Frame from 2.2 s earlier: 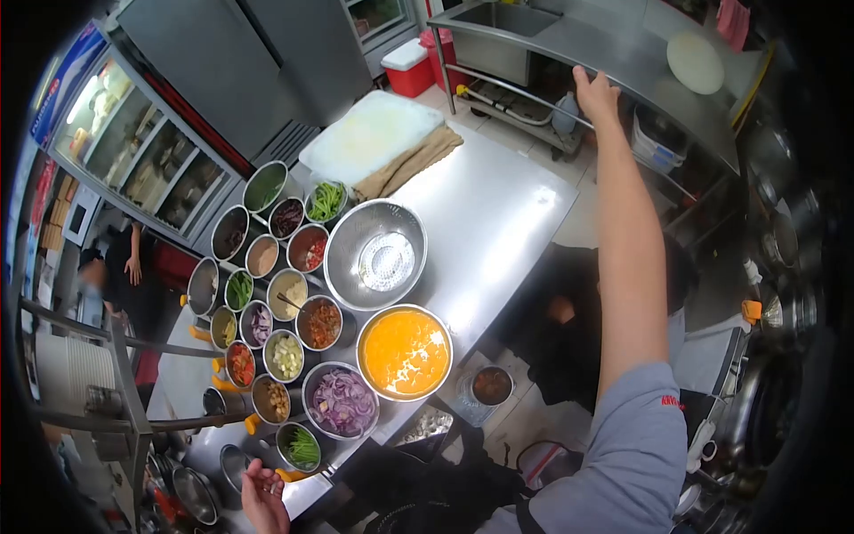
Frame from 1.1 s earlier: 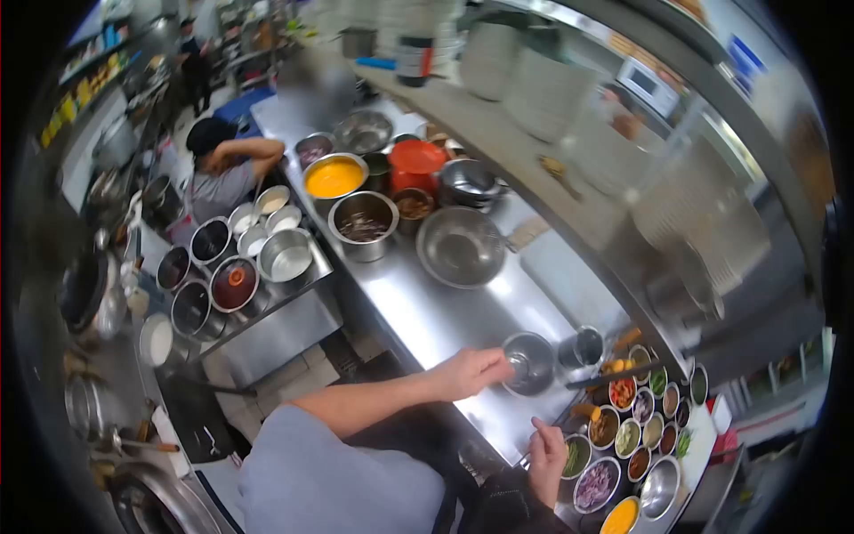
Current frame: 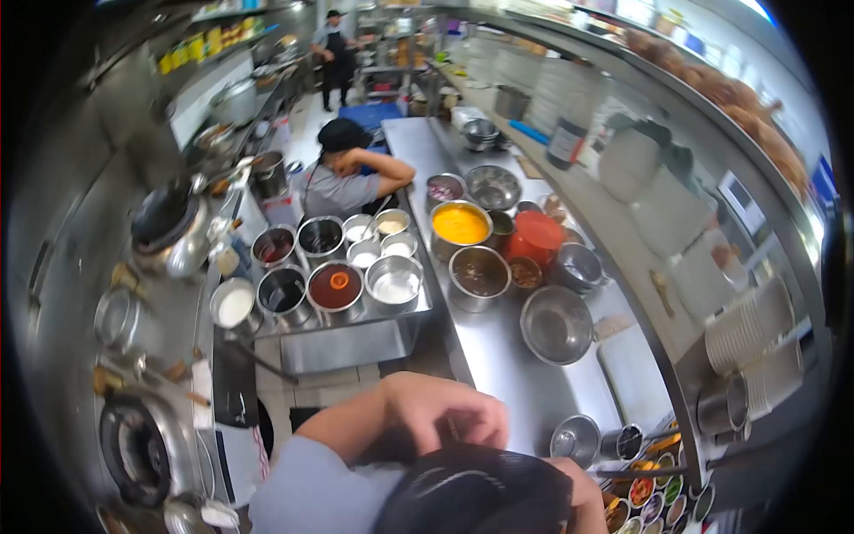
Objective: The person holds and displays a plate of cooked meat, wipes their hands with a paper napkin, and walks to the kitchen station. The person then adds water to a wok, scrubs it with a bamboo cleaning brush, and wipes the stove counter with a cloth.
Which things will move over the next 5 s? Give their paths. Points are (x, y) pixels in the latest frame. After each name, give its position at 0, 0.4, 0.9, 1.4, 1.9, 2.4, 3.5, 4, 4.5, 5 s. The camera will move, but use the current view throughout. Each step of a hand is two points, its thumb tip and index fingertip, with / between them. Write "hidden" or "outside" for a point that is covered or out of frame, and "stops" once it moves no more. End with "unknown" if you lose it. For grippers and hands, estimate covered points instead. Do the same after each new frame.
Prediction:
left hand: (425, 460)/(473, 441) (475, 474)/(533, 492) (516, 421)/(527, 427) (474, 295)/(471, 304) (462, 183)/(454, 227) (367, 211)/(366, 296) (280, 304)/(320, 403) (294, 269)/(323, 358) (414, 318)/(451, 343) (412, 408)/(439, 424)
right hand: (527, 497)/(517, 482) (531, 504)/(525, 488) (504, 474)/(506, 466) (588, 384)/(564, 397) (494, 471)/(475, 475) (499, 494)/(481, 498) (502, 491)/(486, 497) (512, 473)/(496, 479) (509, 469)/(495, 477) (495, 470)/(481, 479)

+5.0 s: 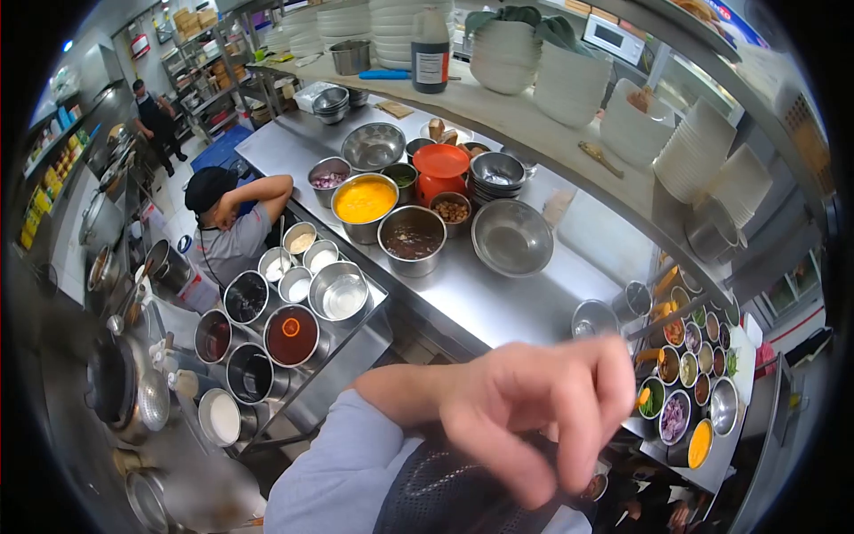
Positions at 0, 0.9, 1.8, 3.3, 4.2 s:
blue-lidded plastic container: hidden (387, 451) (387, 451) (374, 456) (339, 354)
left hand: (532, 490)/(565, 478) (349, 400)/(347, 404) (343, 425)/(344, 426) (359, 513)/(352, 517) (344, 491)/(347, 498)
right hand: (549, 399)/(543, 414) (524, 438)/(528, 448) (448, 345)/(453, 352) (383, 440)/(373, 434) (351, 342)/(354, 338)

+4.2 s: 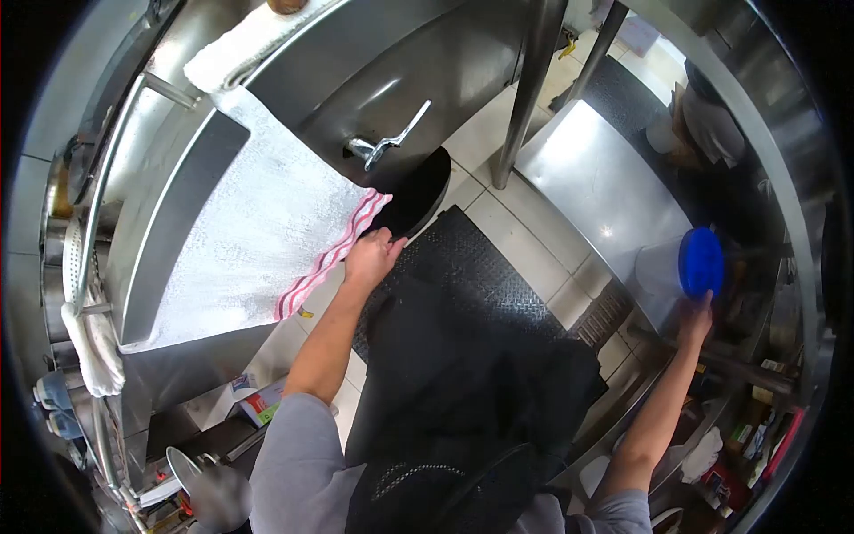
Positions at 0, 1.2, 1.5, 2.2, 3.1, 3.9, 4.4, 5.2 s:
black two-handled wok: (414, 195) hidden hidden hidden (103, 88) (111, 87) stops
right hand: (707, 292)/(700, 290) (728, 520)/(710, 501) (714, 513)/(691, 497) (732, 432)/(701, 452) (681, 457)/(663, 444) outside outside outside

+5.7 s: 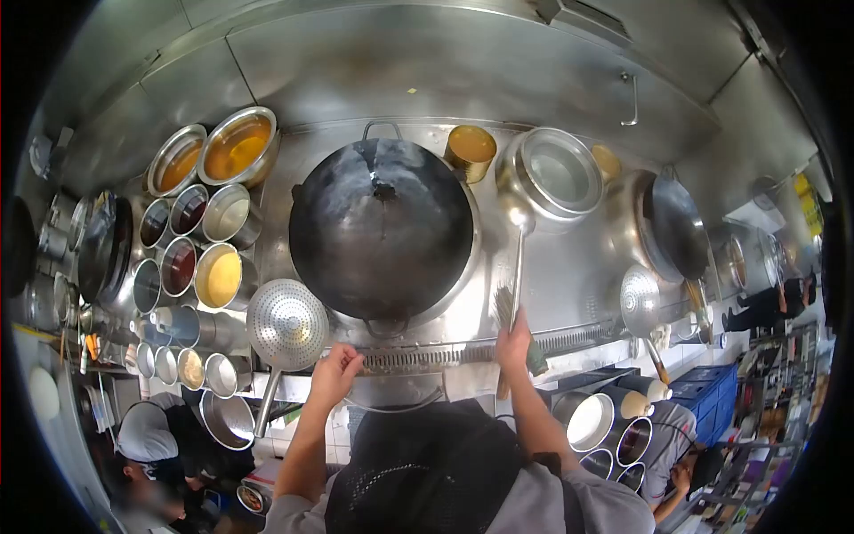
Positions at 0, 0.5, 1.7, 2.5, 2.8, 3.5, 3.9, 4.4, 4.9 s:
steel ladle with wooden handle: (516, 287) (491, 191) (570, 187) (566, 222) (550, 243) (566, 193) (633, 169) (670, 190) (654, 209)
swiveling metal faucet spout: (634, 100) (634, 100) (634, 100) (634, 100) (634, 100) (634, 100) (660, 118) (666, 114) (655, 117)
left hand: (359, 358)/(352, 356) (394, 372)/(385, 372) (383, 372)/(376, 366) (493, 300)/(495, 280) (562, 208)/(549, 199) (578, 188)/(562, 182) (499, 293)/(491, 281) (477, 312)/(473, 302) (481, 326)/(480, 317)
right hand: (504, 324)/(521, 301) (493, 194)/(497, 198) (568, 187)/(570, 194) (571, 227)/(571, 236) (558, 262)/(558, 262) (590, 192)/(595, 180) (649, 158)/(652, 156) (683, 182)/(690, 179) (666, 200)/(673, 192)

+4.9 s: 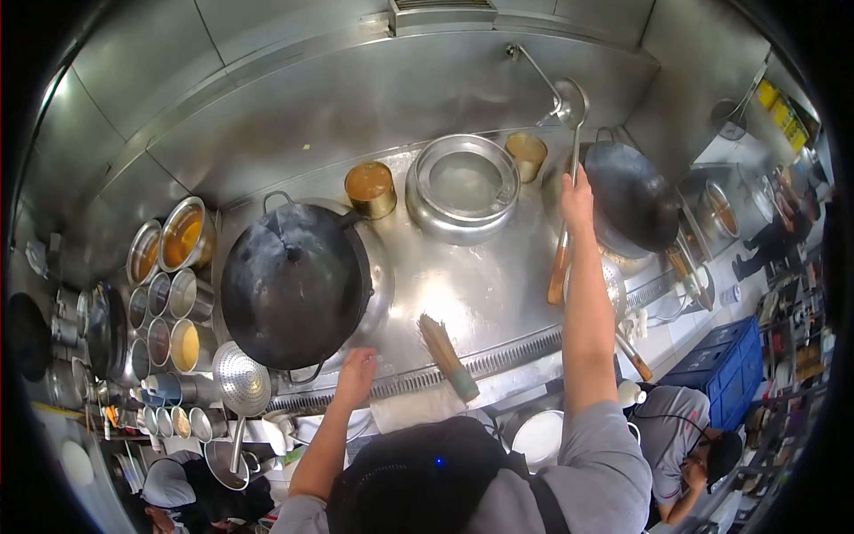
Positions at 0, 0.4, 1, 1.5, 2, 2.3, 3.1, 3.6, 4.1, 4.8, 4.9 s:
steel ladle with wooden handle: (572, 187) (545, 224) (477, 229) (405, 282) (449, 244) (488, 226) (391, 280) (318, 317) (342, 320) (472, 241) (485, 230)
perforated steel skimmer: (242, 380) (242, 380) (242, 380) (242, 380) (242, 380) (242, 380) (221, 396) (275, 308) (254, 272) (239, 280) (241, 285)
left hand: (374, 363)/(373, 354) (349, 372)/(349, 362) (292, 388)/(292, 383) (314, 277)/(313, 271) (271, 329)/(266, 323) (239, 422)/(228, 414) (236, 465)/(238, 469) (268, 369)/(267, 377) (260, 347)/(242, 330) (263, 362)/(248, 347) (264, 367)/(253, 354)
right hand: (567, 175)/(578, 161) (539, 214)/(557, 201) (474, 223)/(470, 227) (404, 271)/(391, 279) (441, 247)/(449, 229) (479, 219)/(486, 217) (380, 259)/(372, 265) (306, 315)/(311, 310) (361, 340)/(348, 316) (462, 235)/(473, 224) (476, 222)/(485, 216)

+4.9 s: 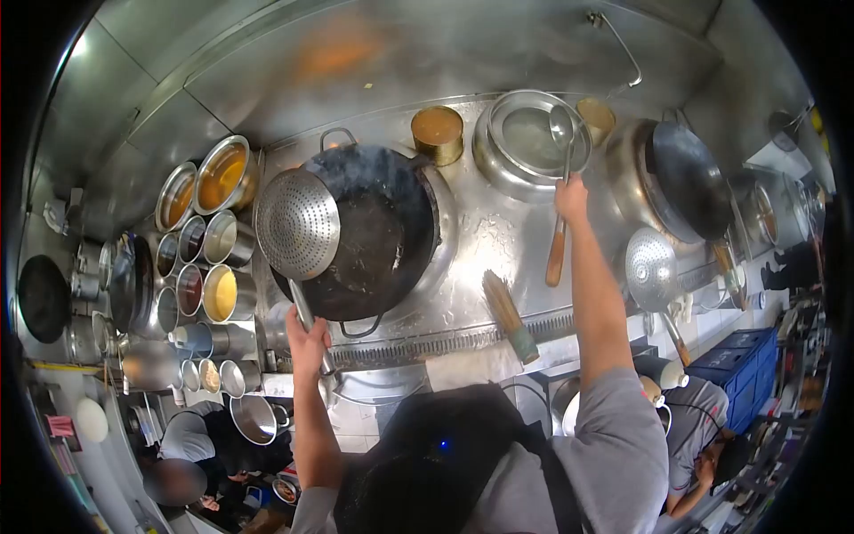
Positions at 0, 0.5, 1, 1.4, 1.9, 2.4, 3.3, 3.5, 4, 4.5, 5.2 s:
steel ladle with wooden handle: (564, 190) (561, 194) (456, 229) (409, 268) (411, 263) (428, 268) (255, 337) (253, 335) (277, 342) (268, 342) (296, 320)
perforated steel skimmer: (296, 226) (341, 226) (355, 223) (333, 212) (337, 194) (238, 304) (260, 335) stops
bamboo cleaning brush: (510, 318) (510, 318) (510, 318) (510, 318) (510, 318) (510, 318) (510, 318) (503, 317) (501, 272) (370, 242) (317, 283)
left hand: (322, 319)/(308, 303) (351, 309)/(350, 311) (368, 297)/(365, 296) (355, 297)/(340, 282) (341, 307)/(314, 283) (275, 387)/(255, 373) (245, 373)/(236, 363) (231, 379)/(223, 372) (267, 388)/(261, 376) (266, 385)/(259, 374) (289, 367)/(290, 359)
right hand: (557, 180)/(565, 175) (548, 172)/(553, 182) (440, 219)/(445, 221) (423, 280)/(408, 254) (425, 282)/(413, 251) (424, 276)/(423, 256) (382, 323)/(375, 307) (496, 338)/(503, 310) (482, 303)/(491, 288) (375, 265)/(369, 237) (327, 310)/(329, 279)

